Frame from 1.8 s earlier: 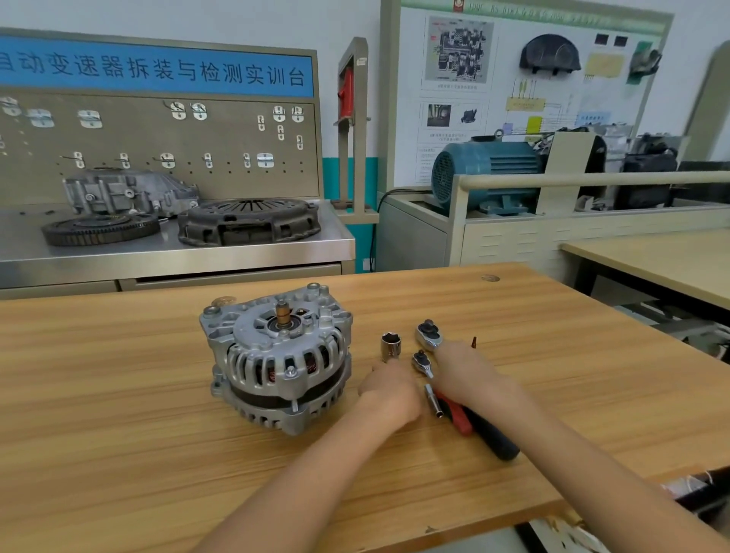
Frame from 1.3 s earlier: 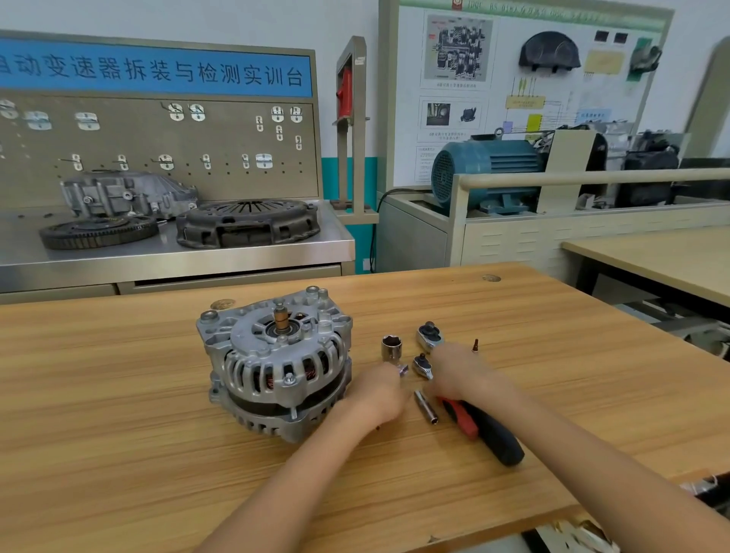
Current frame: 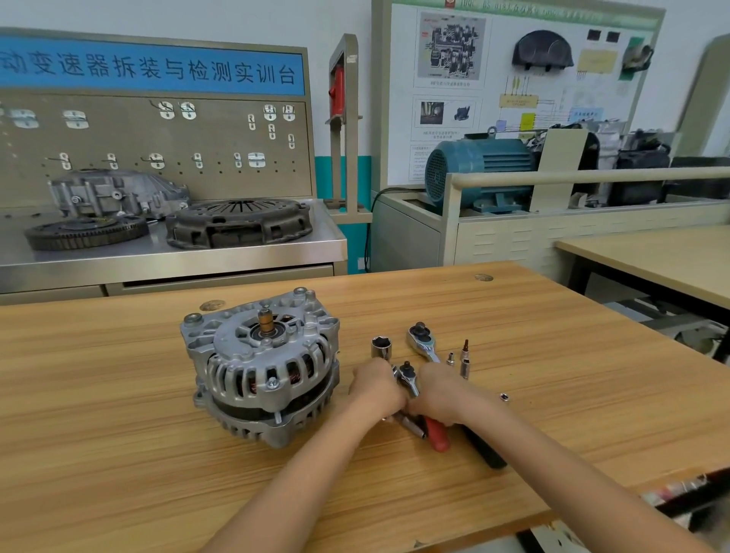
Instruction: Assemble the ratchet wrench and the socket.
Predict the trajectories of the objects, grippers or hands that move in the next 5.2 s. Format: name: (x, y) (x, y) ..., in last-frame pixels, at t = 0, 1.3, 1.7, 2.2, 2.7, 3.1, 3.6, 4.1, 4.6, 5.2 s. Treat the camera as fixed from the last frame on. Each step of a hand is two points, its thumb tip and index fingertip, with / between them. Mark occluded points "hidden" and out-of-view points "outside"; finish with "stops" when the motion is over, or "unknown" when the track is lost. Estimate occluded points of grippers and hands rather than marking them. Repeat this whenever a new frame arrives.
red-handled ratchet wrench: (424, 410) (425, 386) (404, 389) (382, 398) (375, 439) (386, 439) (355, 370) (270, 358) (296, 311) (297, 320)
thin chrome extension bar: hidden (377, 414) (349, 441) (318, 472) (311, 453) (308, 456) (217, 328) (199, 242) (239, 296) (227, 281)
slim deep chrome socket: (411, 425) hidden (256, 468) (254, 462) hidden hidden hidden (177, 271) (158, 261) hidden
chrome socket with short adapter: (395, 374) (338, 373) stops
left hand: (397, 400)/(390, 391) (343, 430)/(349, 400) (314, 459)/(323, 420) (299, 466)/(292, 438) (286, 465)/(297, 436) (304, 461)/(296, 494) (227, 325)/(232, 347) (199, 223)/(215, 225) (191, 240)/(132, 184) (238, 275)/(236, 292)
right hand: (409, 402)/(421, 399) (418, 387)/(418, 390) (391, 384)/(394, 391) (373, 389)/(372, 389) (356, 422)/(358, 430) (378, 413)/(365, 422) (343, 280)/(302, 323) (206, 285)/(221, 303) (256, 261)/(261, 265) (287, 246)/(275, 282)

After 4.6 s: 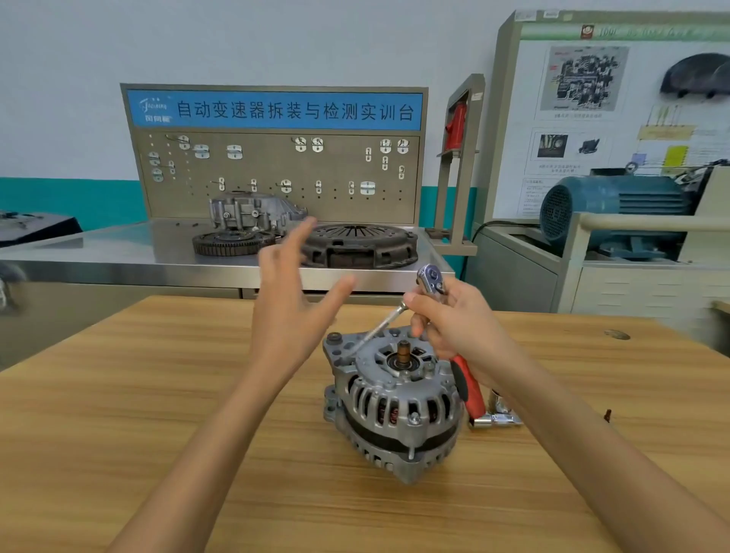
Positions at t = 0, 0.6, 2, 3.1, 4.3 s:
red-handled ratchet wrench: (455, 353) (457, 362) (471, 382) (499, 366) (481, 374)
thin chrome extension bar: (383, 325) (375, 310) (421, 308) (422, 299) (402, 316)
left hand: (359, 271)/(317, 218) (390, 307)/(382, 321) (417, 308)/(389, 315) (370, 320)/(384, 297) (351, 296)/(364, 286)
right hand: (405, 294)/(409, 299) (434, 283)/(425, 319) (438, 294)/(451, 328) (460, 281)/(481, 301) (439, 294)/(457, 324)

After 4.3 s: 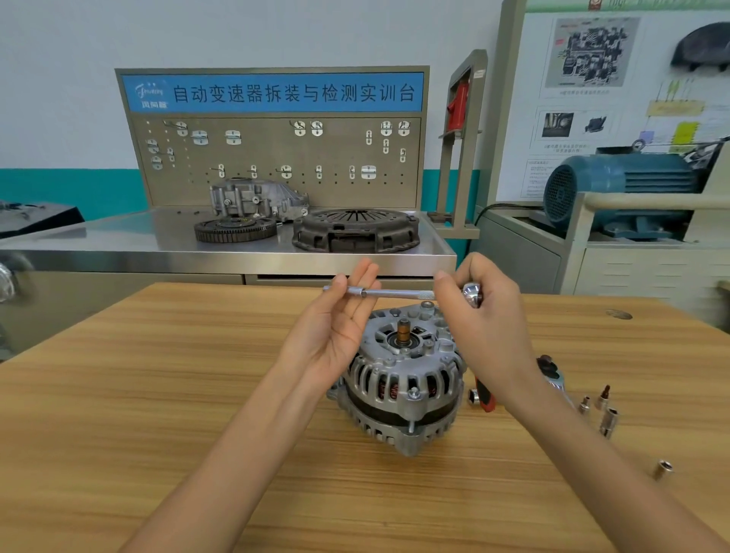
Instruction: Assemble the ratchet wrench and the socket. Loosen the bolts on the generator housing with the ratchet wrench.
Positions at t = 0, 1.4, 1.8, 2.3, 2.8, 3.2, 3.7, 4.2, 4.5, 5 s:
red-handled ratchet wrench: (479, 348) (422, 220) (409, 223) (522, 236) (531, 238) (522, 221) (505, 224) (500, 225) (508, 223) (498, 219)
thin chrome extension bar: (401, 294) (422, 295) (408, 298) (423, 303) (422, 316) (421, 309) (417, 307) (413, 317) (415, 326) (410, 314)
left hand: (351, 276)/(364, 266) (420, 361)/(440, 345) (419, 359)/(442, 353) (425, 361)/(441, 355) (418, 343)/(447, 358) (422, 345)/(445, 350) (422, 350)/(442, 359) (421, 349)/(431, 353) (424, 349)/(430, 354) (423, 342)/(436, 374)
right hand: (437, 270)/(455, 299) (397, 227)/(423, 235) (368, 228)/(406, 237) (422, 213)/(434, 228) (405, 209)/(433, 221) (394, 199)/(419, 229) (390, 196)/(403, 234) (388, 210)/(414, 199) (390, 212)/(417, 227) (360, 190)/(397, 229)

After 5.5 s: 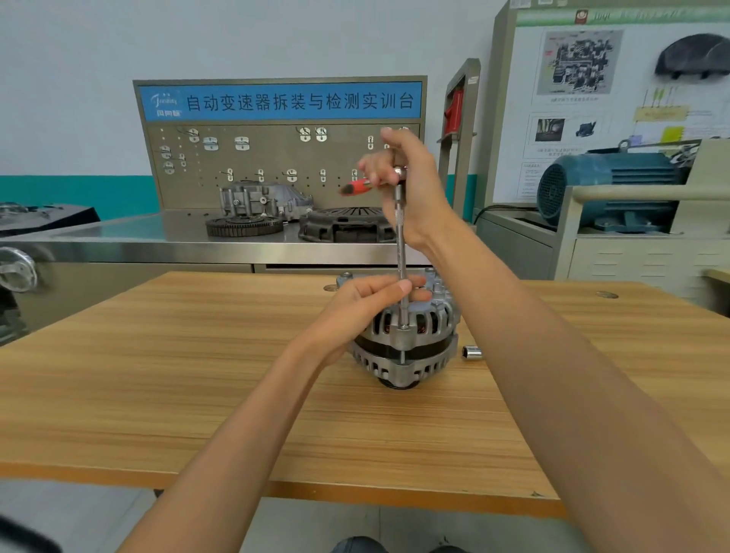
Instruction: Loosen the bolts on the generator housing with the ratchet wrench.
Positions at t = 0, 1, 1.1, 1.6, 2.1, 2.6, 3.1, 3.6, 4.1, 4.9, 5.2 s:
red-handled ratchet wrench: (371, 182) (361, 182) (358, 183) (455, 174) (400, 175) (374, 179) (471, 171) (367, 180) (389, 175) (380, 176) (423, 171)
thin chrome extension bar: (400, 234) (398, 234) (399, 234) (401, 269) (402, 274) (407, 234) (404, 250) (401, 265) (406, 234) (412, 233) (410, 244)
left hand: (413, 283)/(433, 286) (410, 286)/(427, 295) (412, 288)/(429, 296) (417, 293)/(430, 300) (413, 297)/(431, 299) (417, 293)/(436, 298) (404, 306)/(425, 310) (412, 291)/(428, 298) (415, 288)/(433, 299) (414, 292)/(432, 297) (412, 298)/(423, 293)
right hand: (370, 141)/(383, 181) (392, 135)/(398, 180) (388, 134)/(402, 175) (376, 147)/(372, 186) (389, 142)/(372, 181) (402, 135)/(402, 173) (369, 174)/(386, 171) (382, 153)/(375, 178) (398, 138)/(393, 176) (424, 128)/(406, 169) (377, 170)/(376, 181)

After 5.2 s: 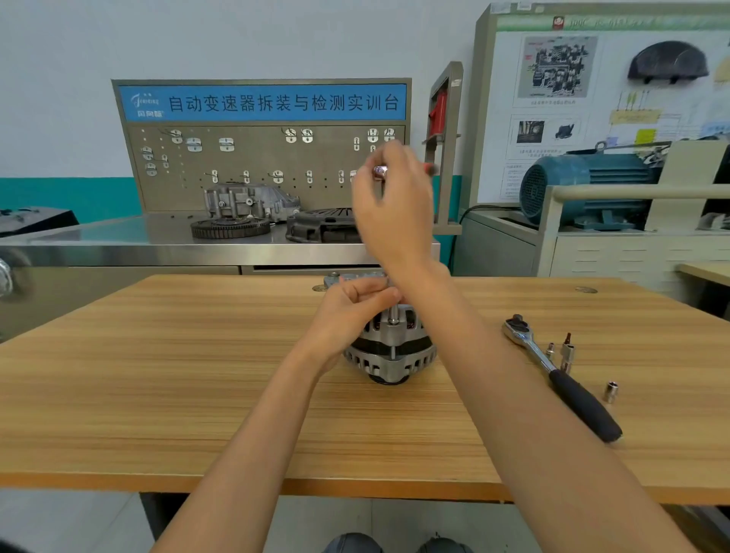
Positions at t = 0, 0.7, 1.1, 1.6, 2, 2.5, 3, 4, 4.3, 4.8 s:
red-handled ratchet wrench: (408, 170) (368, 172) (398, 170) (462, 175) (361, 176) (465, 176) (427, 172) (468, 178) (463, 169) (467, 174)
thin chrome extension bar: (398, 241) (394, 264) (391, 262) (394, 243) (396, 229) (394, 273) (391, 259) (395, 260) (392, 267) (391, 268)
right hand: (364, 169)/(363, 180) (384, 149)/(374, 173) (377, 154)/(374, 176) (383, 172)/(389, 173) (388, 144)/(390, 165) (404, 189)/(397, 160) (386, 195)/(372, 169) (402, 173)/(400, 149) (394, 172)/(388, 162) (396, 170)/(392, 164)

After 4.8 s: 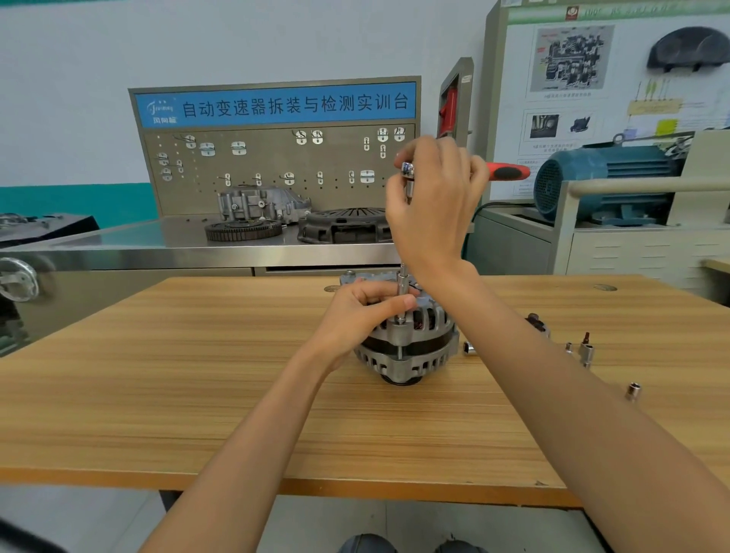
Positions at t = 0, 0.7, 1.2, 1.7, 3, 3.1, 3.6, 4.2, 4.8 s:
red-handled ratchet wrench: (479, 171) (476, 184) (468, 171) (378, 170) (449, 170) (453, 169) (474, 167) (449, 166) (369, 174)
thin chrome extension bar: (403, 268) (408, 253) (401, 263) (404, 243) (402, 255) (402, 256) hidden hidden (402, 228)
left hand: (417, 299)/(422, 294) (413, 289)/(426, 295) (409, 278)/(432, 296) (417, 289)/(418, 295) (409, 279)/(427, 281) (412, 278)/(431, 284) (409, 287)/(425, 289) (409, 288)/(426, 288) (410, 281)/(428, 286)
right hand: (406, 169)/(403, 163) (412, 172)/(411, 155) (388, 166)/(389, 155) (388, 139)/(383, 170) (371, 148)/(369, 180) (384, 136)/(390, 169) (374, 174)/(388, 164) (364, 171)/(370, 176) (394, 135)/(386, 161)

